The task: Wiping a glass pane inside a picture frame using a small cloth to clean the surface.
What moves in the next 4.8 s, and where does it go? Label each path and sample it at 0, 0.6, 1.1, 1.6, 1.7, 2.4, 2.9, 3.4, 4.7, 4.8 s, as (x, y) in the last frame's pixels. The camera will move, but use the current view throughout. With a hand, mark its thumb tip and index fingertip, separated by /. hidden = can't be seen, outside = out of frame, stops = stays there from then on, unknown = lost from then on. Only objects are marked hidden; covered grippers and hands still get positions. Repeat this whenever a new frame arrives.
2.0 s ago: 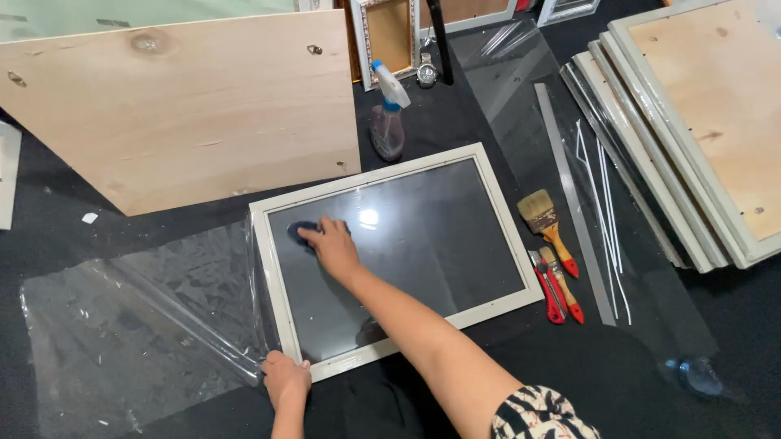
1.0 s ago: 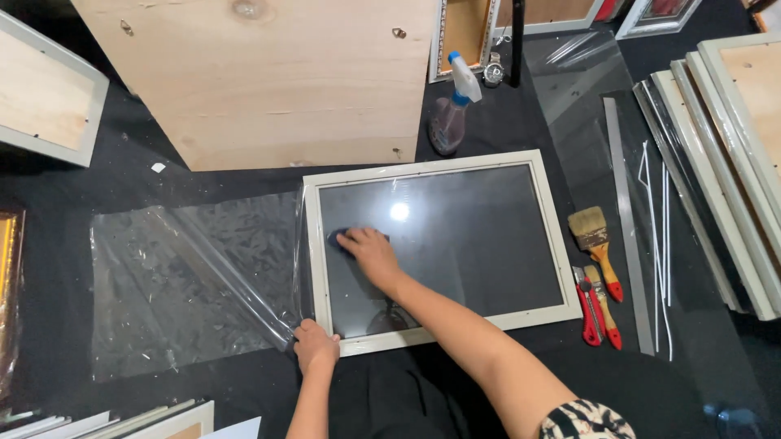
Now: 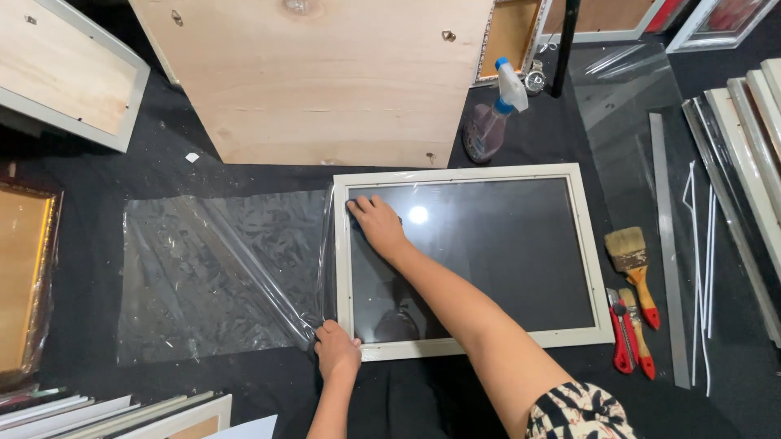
small dark blue cloth: (353, 205) (354, 220) (357, 289) (362, 329) (365, 329) (376, 329) (366, 315) (421, 324) (438, 324) (450, 323)
right hand: (367, 214)/(352, 201) (366, 229)/(352, 216) (367, 300)/(358, 294) (368, 338)/(360, 332) (366, 348)/(359, 342) (381, 337)/(370, 338) (367, 324)/(360, 328) (420, 333)/(414, 338) (439, 332)/(441, 337) (451, 331)/(452, 336)

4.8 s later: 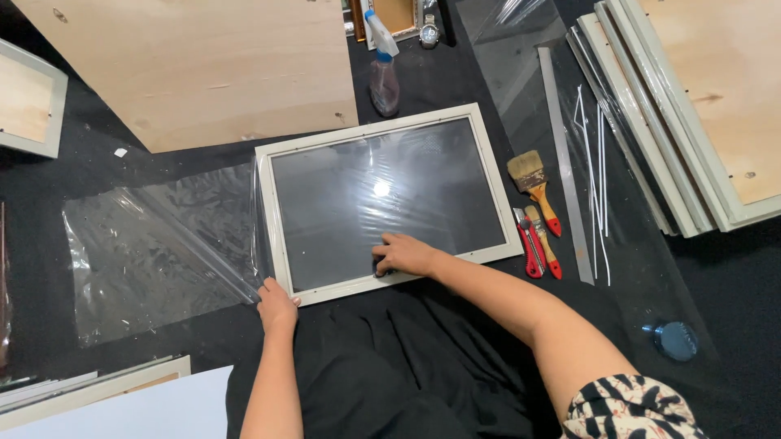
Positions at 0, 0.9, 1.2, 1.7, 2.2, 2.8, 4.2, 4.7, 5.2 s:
small dark blue cloth: (379, 262) (415, 258) (424, 252) (489, 234) (478, 241) (487, 236) (475, 156) (466, 120) (448, 129)
left hand: (296, 297)/(275, 289) (297, 298)/(276, 290) (297, 297)/(275, 289) (297, 299)/(274, 291) (296, 295)/(275, 288) (297, 289)/(276, 290) (308, 298)/(271, 267) stops
right hand: (381, 269)/(383, 274) (421, 263)/(412, 266) (424, 262)/(426, 265) (487, 243)/(492, 249) (479, 247)/(475, 249) (498, 231)/(500, 228) (481, 162)/(478, 159) (473, 125)/(470, 123) (446, 136)/(442, 128)

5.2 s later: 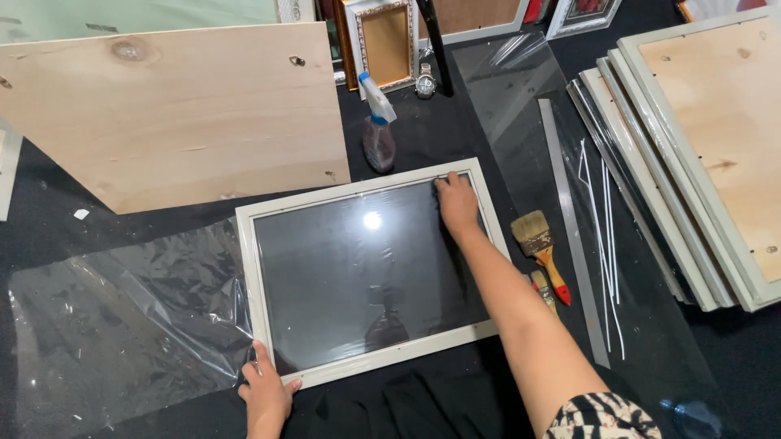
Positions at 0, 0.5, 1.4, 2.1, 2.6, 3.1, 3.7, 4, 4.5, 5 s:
small dark blue cloth: (443, 183) (432, 180) (314, 204) (259, 219) (263, 260) (274, 331) (326, 350) (308, 354) (391, 323) (400, 324)
left hand: (295, 377)/(253, 344) (298, 377)/(254, 344) (305, 375)/(258, 342) (307, 375)/(259, 343) (301, 375)/(256, 341) (305, 371)/(250, 345) (306, 369)/(253, 343) (305, 368)/(252, 343) (303, 368)/(252, 345) (321, 369)/(250, 358)
right hand: (441, 190)/(437, 182) (432, 186)/(431, 190) (320, 215)/(315, 213) (261, 230)/(265, 231) (265, 267)/(256, 259) (276, 338)/(273, 339) (327, 360)/(332, 365) (306, 359)/(312, 365) (391, 329)/(397, 336) (398, 333)/(404, 339)

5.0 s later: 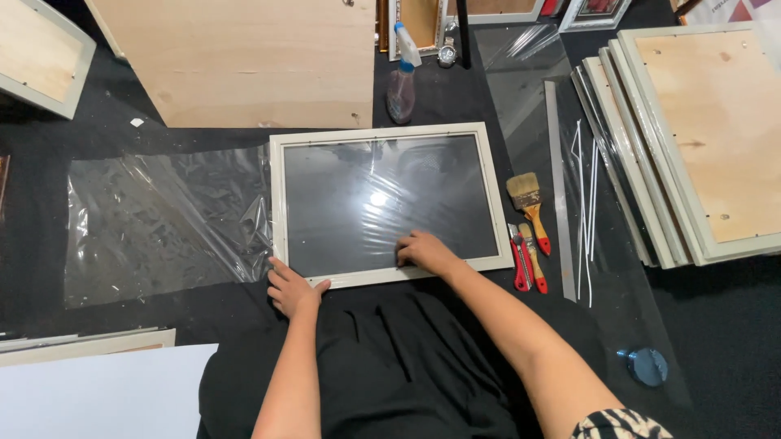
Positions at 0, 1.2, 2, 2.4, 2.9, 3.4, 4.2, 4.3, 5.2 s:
small dark blue cloth: (403, 252) (453, 248) (494, 249) (481, 254) (477, 245) (481, 251) (478, 187) (477, 181) (467, 144)
left hand: (329, 281)/(270, 260) (324, 280)/(269, 266) (324, 281)/(267, 265) (325, 279)/(272, 266) (344, 281)/(272, 273) (344, 280)/(269, 272) (345, 283)/(269, 274) stops
right hand: (400, 260)/(404, 265) (450, 259)/(457, 258) (492, 243)/(489, 241) (485, 248)/(489, 246) (486, 234)/(487, 235) (491, 252)/(491, 247) (479, 192)/(480, 190) (477, 187)/(477, 185) (467, 155)/(469, 143)

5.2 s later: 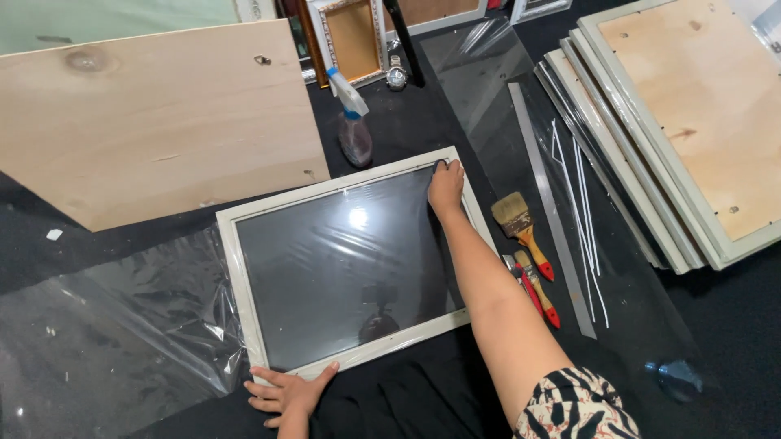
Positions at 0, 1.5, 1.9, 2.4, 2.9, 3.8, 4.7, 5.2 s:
small dark blue cloth: (439, 166) (253, 218) (254, 249) (281, 354) (304, 348) (323, 343) (416, 305) (439, 293)
left hand: (341, 364)/(251, 374) (345, 361)/(259, 370) (344, 360)/(258, 369) (317, 368)/(262, 361) (325, 375)/(253, 369) stops
right hand: (441, 178)/(441, 164) (264, 230)/(253, 217) (255, 259)/(248, 250) (286, 368)/(274, 366) (310, 360)/(302, 363) (324, 349)/(328, 355) (414, 313)/(418, 321) (442, 299)/(439, 303)

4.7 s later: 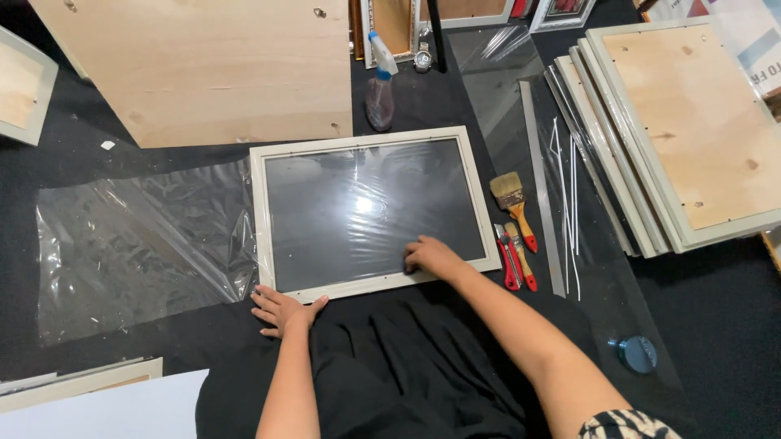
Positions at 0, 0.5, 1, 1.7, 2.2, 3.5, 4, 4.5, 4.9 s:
small dark blue cloth: (411, 257) (433, 252) (467, 249) (453, 165) (452, 146) (469, 257) (452, 216) (432, 147) (435, 157)
right hand: (408, 265)/(411, 271) (435, 258)/(432, 261) (472, 251)/(468, 247) (453, 167)/(453, 162) (447, 149)/(457, 149) (476, 255)/(477, 245) (455, 218)/(450, 210) (437, 151)/(431, 144) (445, 161)/(432, 154)

